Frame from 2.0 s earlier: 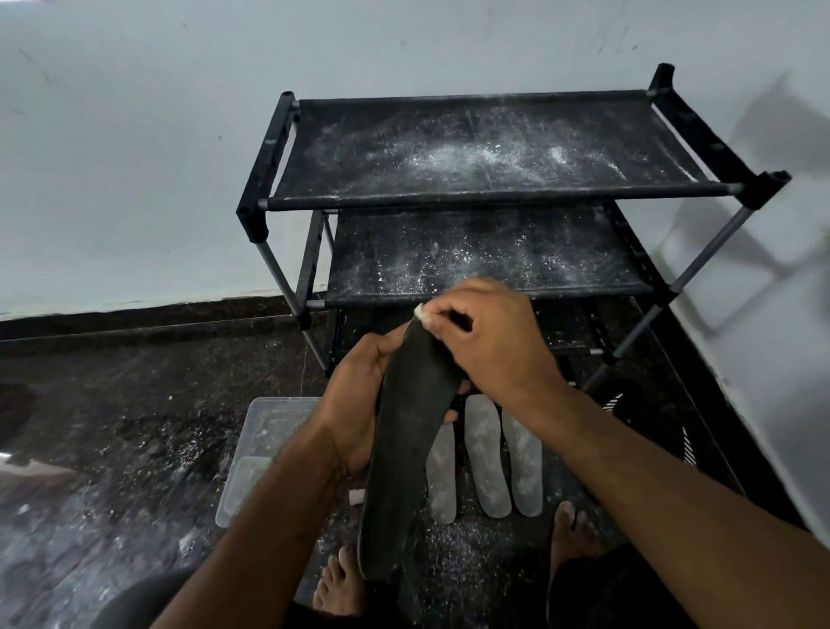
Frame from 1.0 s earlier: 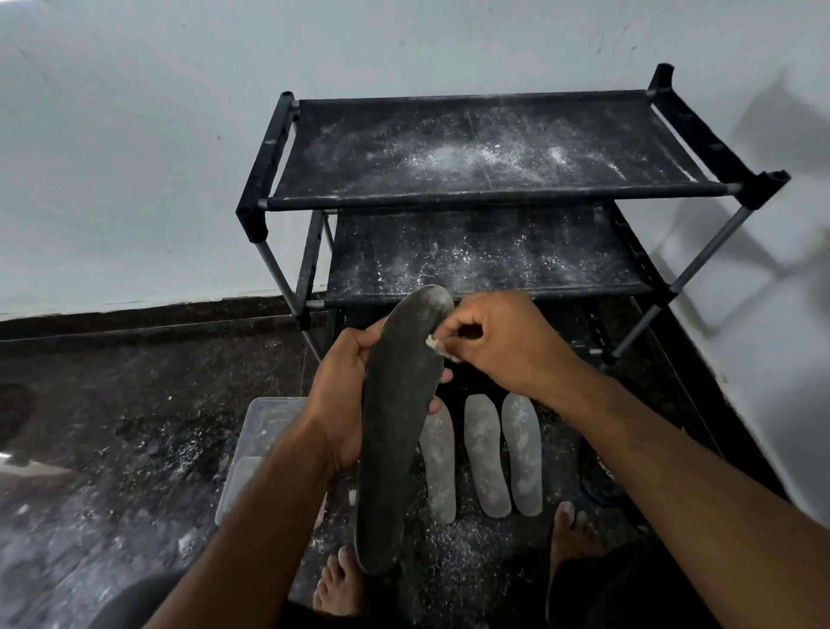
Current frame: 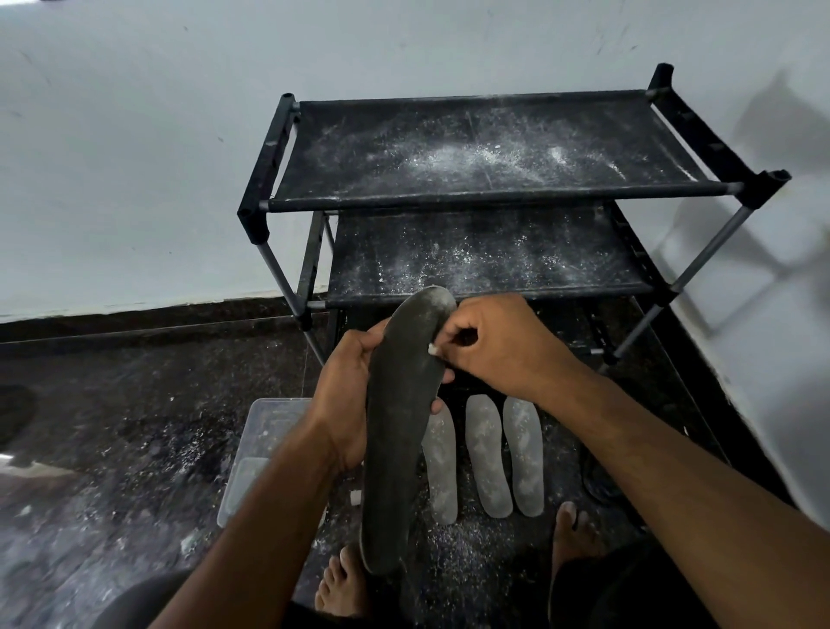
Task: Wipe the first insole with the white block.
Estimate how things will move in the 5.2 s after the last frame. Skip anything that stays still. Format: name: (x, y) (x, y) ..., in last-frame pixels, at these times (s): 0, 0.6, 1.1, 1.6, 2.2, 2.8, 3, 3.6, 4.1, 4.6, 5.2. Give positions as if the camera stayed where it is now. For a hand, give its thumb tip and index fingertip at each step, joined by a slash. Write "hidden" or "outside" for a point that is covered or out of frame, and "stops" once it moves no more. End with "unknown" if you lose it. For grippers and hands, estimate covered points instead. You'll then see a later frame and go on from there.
small white block: (433, 349) (426, 337) (447, 298) (445, 296) (444, 294) (447, 305) (455, 319) (446, 313) (453, 323) (452, 321) (460, 318)
left hand: (388, 337)/(430, 328) (392, 337)/(437, 324) (401, 339)/(446, 315) (405, 337)/(448, 308) (402, 339)/(446, 312) (396, 341)/(440, 312) (392, 337)/(436, 308) (387, 336)/(429, 313) (381, 335)/(422, 309) (388, 336)/(432, 310) (397, 338)/(442, 312)
right hand: (438, 348)/(437, 353) (429, 336)/(428, 340) (450, 300)/(447, 297) (450, 300)/(446, 299) (451, 299)/(444, 298) (453, 301)/(447, 304) (460, 306)/(453, 311) (446, 305)/(444, 301) (456, 314)/(453, 315) (452, 308)/(452, 308) (467, 312)/(466, 321)

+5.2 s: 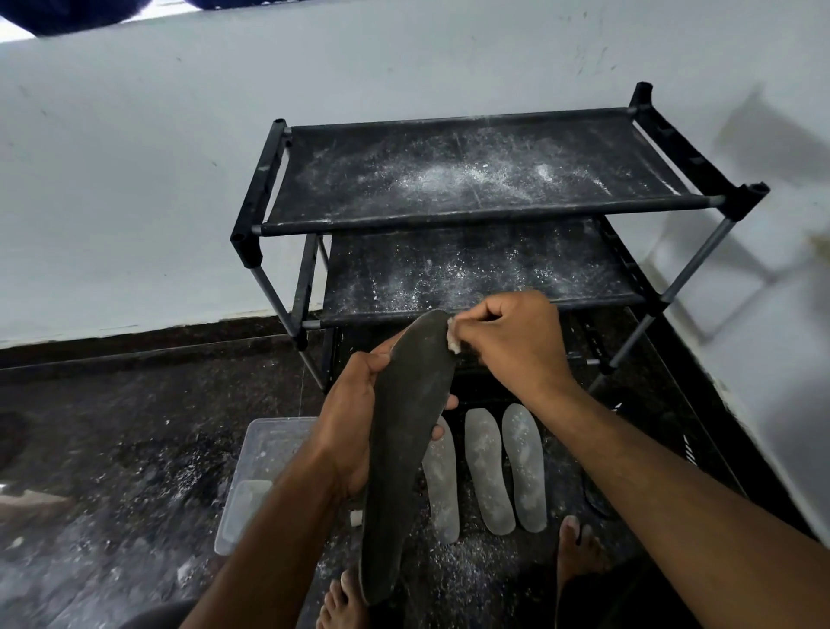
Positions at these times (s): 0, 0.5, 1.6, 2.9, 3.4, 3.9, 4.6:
dark grey insole: (402, 447) (399, 447) (403, 460) (414, 456) (398, 446) (396, 440) (388, 432)
small white block: (453, 336) (453, 359) (440, 334) (416, 361) (404, 386) (426, 358) (396, 409)
left hand: (391, 358)/(435, 331) (392, 359)/(435, 333) (402, 367)/(444, 349) (404, 366)/(444, 355) (393, 357)/(440, 369) (382, 356)/(420, 368) (378, 341)/(408, 363)
right hand: (460, 330)/(459, 339) (453, 342)/(454, 354) (439, 327)/(440, 336) (418, 351)/(418, 355) (404, 375)/(407, 379) (424, 345)/(425, 354) (390, 402)/(391, 402)

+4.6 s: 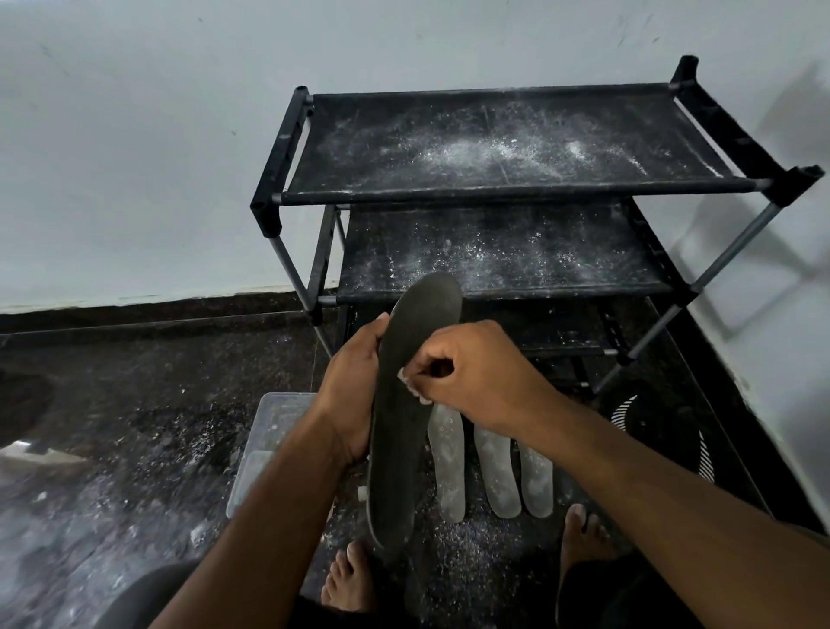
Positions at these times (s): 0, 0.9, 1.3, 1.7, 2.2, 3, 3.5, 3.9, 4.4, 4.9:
dark grey insole: (403, 409) (401, 407) (403, 393) (417, 379) (413, 380) (405, 350) (386, 314) (352, 301) stops
small white block: (412, 385) (404, 386) (402, 375) (432, 321) (400, 359) (399, 389) (397, 366) (397, 395) (399, 387) (394, 416)
left hand: (397, 316)/(426, 341) (397, 315)/(422, 338) (384, 311)/(434, 335) (385, 309)/(447, 330) (374, 305)/(441, 326) (366, 303)/(430, 321) (342, 293)/(418, 305) (309, 283)/(388, 281) (302, 286)/(380, 281) (305, 289)/(379, 286)
right hand: (407, 378)/(408, 378) (404, 388)/(398, 383) (405, 379)/(399, 377) (437, 328)/(433, 327) (400, 365)/(396, 364) (402, 391)/(398, 391) (401, 374)/(397, 370) (396, 395)/(396, 393) (398, 388)/(398, 388) (390, 415)/(388, 415)

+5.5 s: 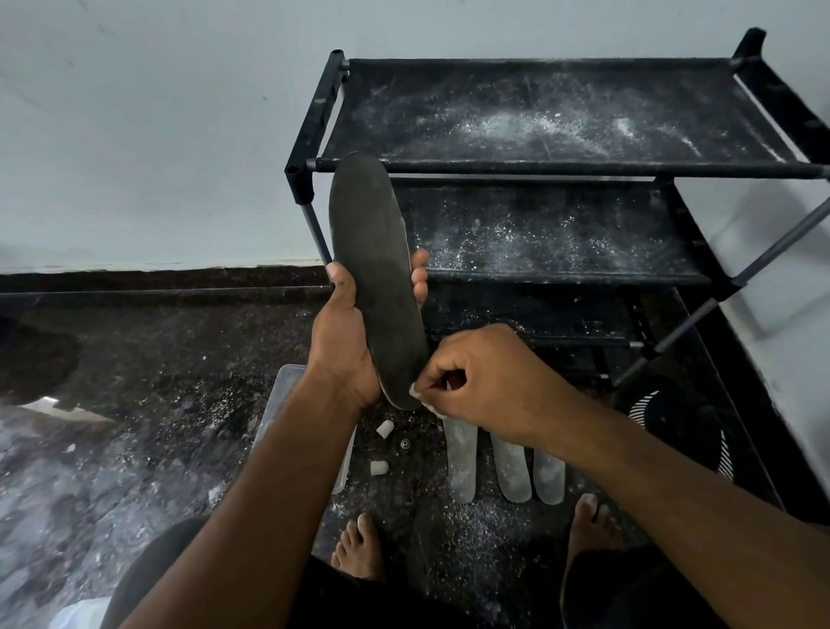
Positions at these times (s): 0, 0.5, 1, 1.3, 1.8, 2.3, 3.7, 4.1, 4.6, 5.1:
dark grey insole: (383, 279) (375, 278) (376, 278) (375, 278) (375, 276) (385, 282) (417, 286) (406, 284) stops
small white block: (420, 396) (429, 392) (420, 376) (417, 378) (426, 364) (422, 380) (409, 367) (432, 411) (436, 385) (439, 407)
left hand: (339, 263)/(413, 263) (330, 262)/(400, 255) (333, 262)/(402, 256) (330, 262)/(400, 255) (331, 264)/(401, 256) (343, 270)/(422, 264) (374, 269)/(453, 285) (363, 269)/(433, 280) (365, 269)/(441, 279) (363, 272)/(443, 275)
right hand: (417, 394)/(415, 395) (422, 387)/(426, 387) (414, 373)/(417, 373) (412, 374)/(414, 377) (424, 359)/(429, 359) (418, 376)/(418, 373) (406, 370)/(419, 381) (429, 412)/(439, 419) (434, 377)/(432, 378) (435, 399)/(431, 398)

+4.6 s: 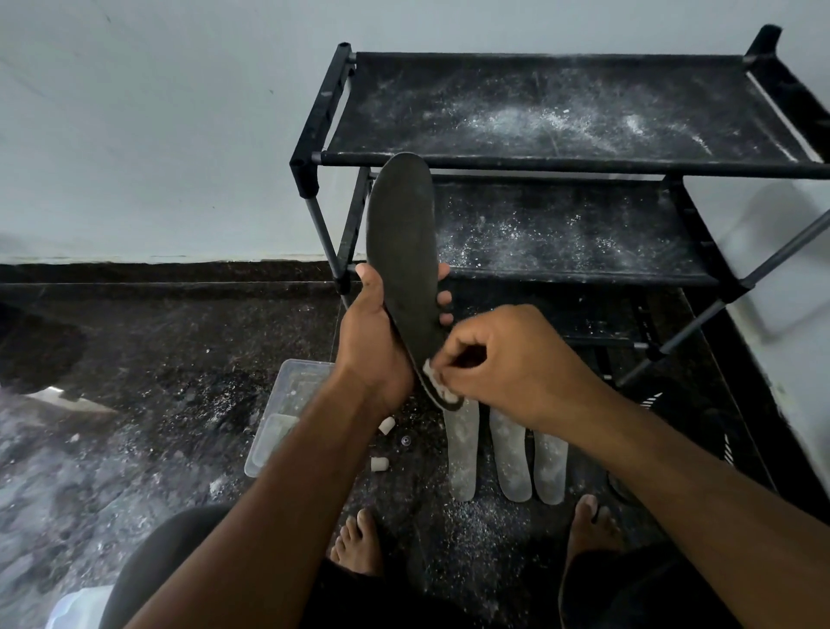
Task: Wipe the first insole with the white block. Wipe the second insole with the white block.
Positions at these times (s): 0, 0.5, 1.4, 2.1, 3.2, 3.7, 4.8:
dark grey insole: (410, 279) (421, 271) hidden (416, 445) (412, 399) (426, 393) (425, 496)
small white block: (438, 381) (441, 404) (500, 332) (458, 423) (435, 436) hidden (483, 441)
powdery light grey insole: (463, 442) (463, 442) (463, 442) (463, 442) (463, 442) (463, 442) (470, 376)
left hand: (369, 264)/(445, 276) (367, 267)/(447, 271) (407, 315)/(449, 324) (405, 402)/(420, 426) (394, 395)/(406, 418) (422, 400)/(431, 402) (447, 414)/(449, 420)
right hand: (436, 374)/(434, 375) (437, 396)/(433, 395) (499, 315)/(487, 326) (455, 416)/(460, 426) (428, 432)/(450, 428) (456, 425)/(464, 427) (477, 433)/(487, 438)

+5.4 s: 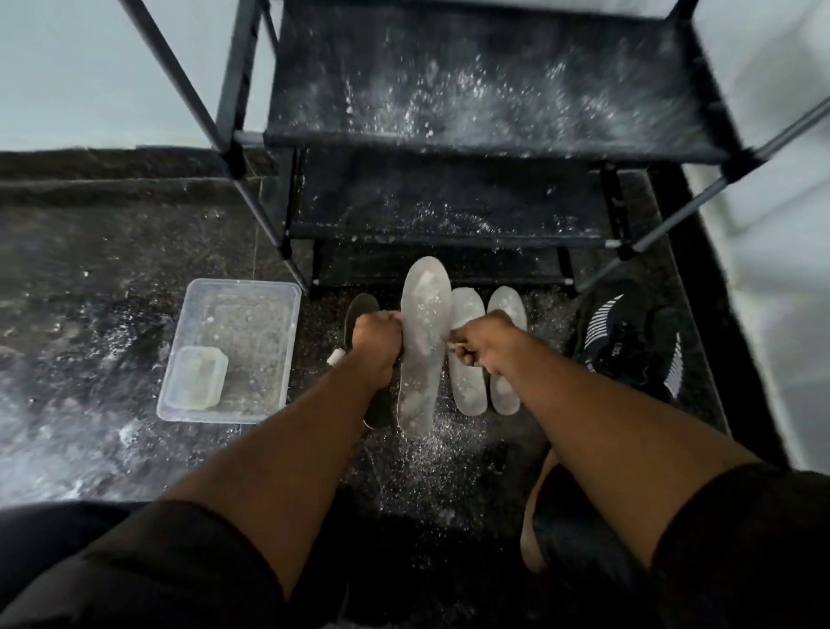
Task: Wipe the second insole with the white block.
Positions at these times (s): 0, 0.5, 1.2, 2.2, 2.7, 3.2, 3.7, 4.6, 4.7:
small white block: (459, 346) (530, 291) (564, 268) (464, 326) (461, 284) (449, 384) (422, 313) (392, 352) (397, 378)
left hand: (397, 325)/(415, 326) (435, 250)/(454, 250) (411, 221)/(512, 268) (374, 185)/(464, 216) (381, 174)/(476, 208) (383, 176)/(485, 216) (407, 188)/(500, 236) (388, 175)/(483, 215) (392, 173)/(486, 218)
right hand: (447, 341)/(449, 344) (500, 282)/(504, 284) (519, 254)/(535, 261) (473, 335)/(454, 316) (468, 304)/(451, 285) (441, 400)/(432, 377) (420, 328)/(403, 304) (389, 379)/(381, 357) (386, 410)/(383, 395)

